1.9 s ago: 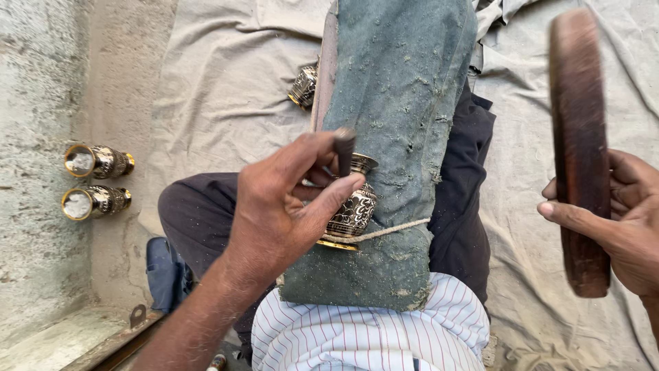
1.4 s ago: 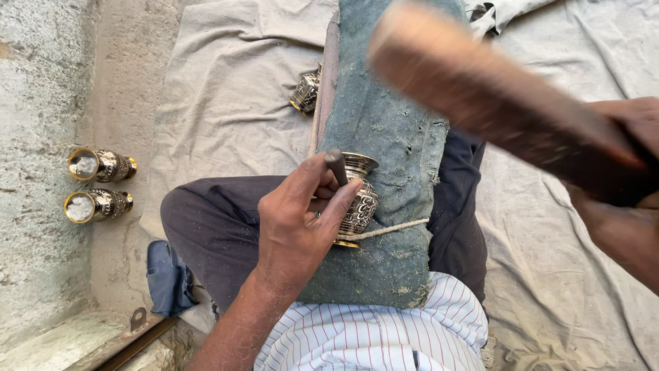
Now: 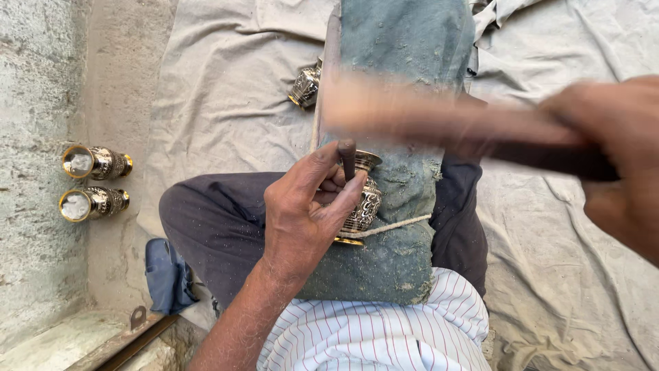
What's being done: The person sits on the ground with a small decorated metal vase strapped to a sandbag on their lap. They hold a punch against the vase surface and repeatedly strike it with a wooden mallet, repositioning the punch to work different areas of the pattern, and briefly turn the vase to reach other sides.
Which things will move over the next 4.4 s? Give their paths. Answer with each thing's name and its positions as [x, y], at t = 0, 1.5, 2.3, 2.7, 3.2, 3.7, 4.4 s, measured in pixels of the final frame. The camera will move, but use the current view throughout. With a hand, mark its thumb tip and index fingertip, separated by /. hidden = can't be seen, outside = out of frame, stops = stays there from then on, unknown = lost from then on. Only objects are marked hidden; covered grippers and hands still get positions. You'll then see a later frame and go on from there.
dark metal punch: [348, 160] [352, 167] [378, 153] [405, 165] [402, 166] [400, 163] [398, 155]
wooden mallet stick: [479, 129] [474, 115] [573, 112] [531, 158] [512, 172] [592, 134] [613, 139]
left hand: [362, 179]/[347, 138] [366, 180]/[352, 153] [382, 179]/[383, 133] [394, 191]/[410, 152] [391, 194]/[408, 151] [389, 188]/[404, 146] [391, 182]/[404, 137]
right hand: [555, 145]/[537, 102] [561, 153]/[555, 112] [538, 168]/[573, 114] [506, 236]/[517, 208] [532, 232]/[533, 196] [528, 215]/[534, 175] [525, 204]/[543, 164]

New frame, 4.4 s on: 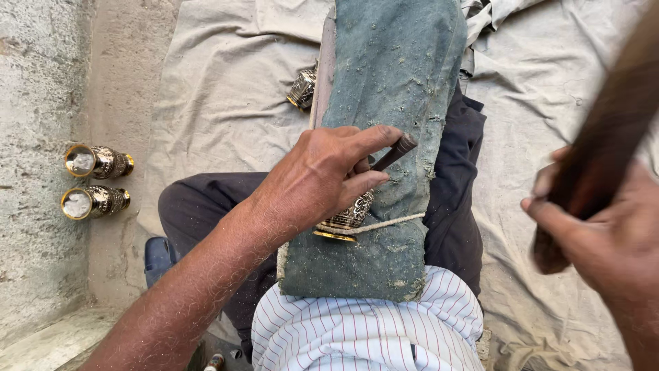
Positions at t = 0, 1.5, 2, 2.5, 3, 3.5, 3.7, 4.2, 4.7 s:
dark metal punch: [391, 155] [392, 156] [389, 160] [386, 158] [391, 156] [235, 204] [219, 205] [240, 192] [329, 180]
wooden mallet stick: [605, 139] [511, 148] [569, 141] [606, 161] [575, 118] hidden hidden hidden hidden
left hand: [385, 181]/[397, 137] [383, 181]/[396, 134] [384, 190]/[391, 143] [381, 187]/[390, 139] [384, 184]/[390, 148] [247, 210]/[232, 192] [224, 212]/[208, 204] [254, 204]/[240, 191] [338, 211]/[339, 186]
right hand: [520, 204]/[537, 165] [530, 205]/[532, 177] [516, 215]/[533, 182] [528, 194]/[550, 148] [526, 200]/[531, 162] [534, 357]/[530, 315] [501, 297]/[501, 250] [410, 174]/[428, 121] [484, 326]/[481, 251]

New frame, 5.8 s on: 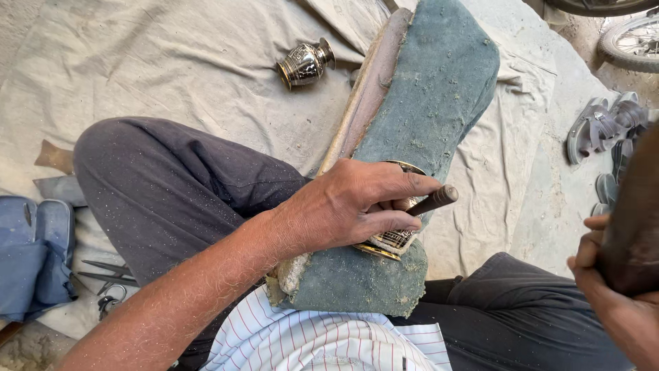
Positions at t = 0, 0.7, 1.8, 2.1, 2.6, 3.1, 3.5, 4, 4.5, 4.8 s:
dark metal punch: [430, 202] [428, 203] [425, 195] [423, 197] [420, 197] [417, 201] [417, 191] [424, 209] [401, 165] [407, 173]
wooden mallet stick: [633, 222] [616, 271] [623, 249] [627, 212] [593, 199] [550, 202] [562, 189] [538, 222] [583, 218] [584, 249]
left hand: [419, 231]/[444, 188] [414, 229]/[439, 189] [410, 221]/[435, 177] [408, 224]/[428, 177] [407, 223]/[425, 179] [410, 226]/[429, 188] [407, 224]/[422, 174] [412, 231]/[437, 200] [402, 199]/[409, 154] [408, 208]/[415, 159]
right hand: [580, 261]/[584, 231] [576, 249]/[582, 245] [579, 228]/[600, 207] [580, 224]/[597, 204] [584, 235]/[591, 218] [582, 237]/[584, 223] [568, 233]/[582, 214] [572, 236]/[571, 222] [526, 236]/[542, 211] [554, 234]/[572, 204]

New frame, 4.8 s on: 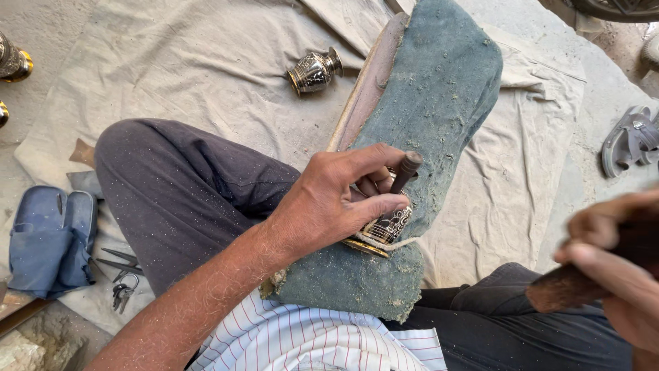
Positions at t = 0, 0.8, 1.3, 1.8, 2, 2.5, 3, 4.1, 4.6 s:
wooden mallet stick: [608, 263] [562, 146] [597, 228] [514, 162] [593, 212] [541, 123] [604, 183] [535, 116] [598, 236]
left hand: [404, 210]/[412, 160] [401, 210]/[413, 165] [403, 207]/[411, 160] [398, 209]/[406, 161] [398, 206]/[404, 157] [397, 207]/[403, 155] [397, 205]/[403, 155] [392, 207]/[393, 156] [397, 206]/[397, 161]
right hand: [573, 245]/[593, 213] [555, 226]/[557, 206] [559, 218]/[565, 224] [557, 218]/[563, 189] [557, 205]/[566, 177] [555, 203]/[564, 168] [564, 190]/[580, 156] [554, 189]/[568, 179] [567, 201]/[582, 196]

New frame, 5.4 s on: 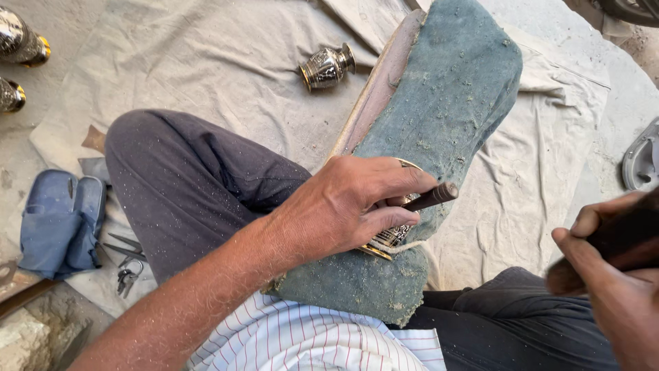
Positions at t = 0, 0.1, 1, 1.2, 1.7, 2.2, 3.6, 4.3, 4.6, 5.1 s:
dark metal punch: [429, 198] [429, 205] [382, 158] [387, 165] [389, 162] [392, 163] [384, 161] [413, 171] [421, 171] [450, 252]
wooden mallet stick: [613, 242] [507, 209] [504, 106] [505, 141] [528, 87] [550, 98] [627, 180] [615, 229] [608, 179] [565, 317]
left hand: [418, 226]/[435, 186] [417, 228]/[433, 198] [398, 192]/[388, 148] [397, 198]/[388, 161] [394, 196]/[388, 154] [397, 193]/[390, 148] [394, 193]/[385, 154] [409, 204]/[410, 160] [415, 207]/[431, 157] [422, 262]/[467, 246]
right hand: [563, 248]/[559, 233] [544, 249]/[542, 237] [595, 143]/[573, 110] [577, 159]/[563, 137] [572, 175]/[563, 147] [568, 185]/[560, 156] [580, 158]/[586, 153] [562, 199]/[574, 172] [533, 248]/[558, 236] [474, 350]/[505, 330]

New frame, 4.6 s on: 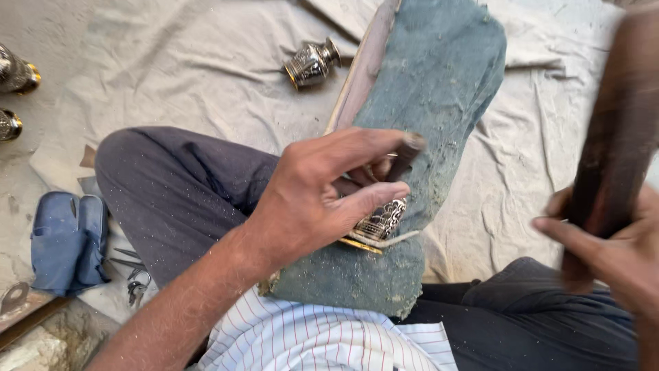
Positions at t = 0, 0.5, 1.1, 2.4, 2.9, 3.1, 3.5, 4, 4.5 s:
dark metal punch: [404, 160] [444, 240] [447, 244] [449, 227] [448, 226] [447, 226] [450, 200] [444, 201] [442, 198]
wooden mallet stick: [613, 149] [574, 297] [545, 324] [609, 317] [647, 357] [651, 358] [616, 276] [543, 233] [623, 238]
left hand: [401, 197]/[412, 144] [416, 252]/[461, 232] [410, 258]/[460, 235] [416, 248]/[464, 219] [422, 246]/[471, 217] [415, 246]/[461, 218] [421, 226]/[457, 188] [418, 226]/[458, 191] [417, 222]/[455, 186]
right hand: [538, 228]/[564, 214] [483, 337]/[513, 314] [491, 346]/[523, 340] [534, 338]/[562, 338] [542, 346]/[573, 332] [535, 332]/[566, 333] [534, 332]/[557, 302] [540, 280]/[561, 264] [558, 287]/[567, 270]

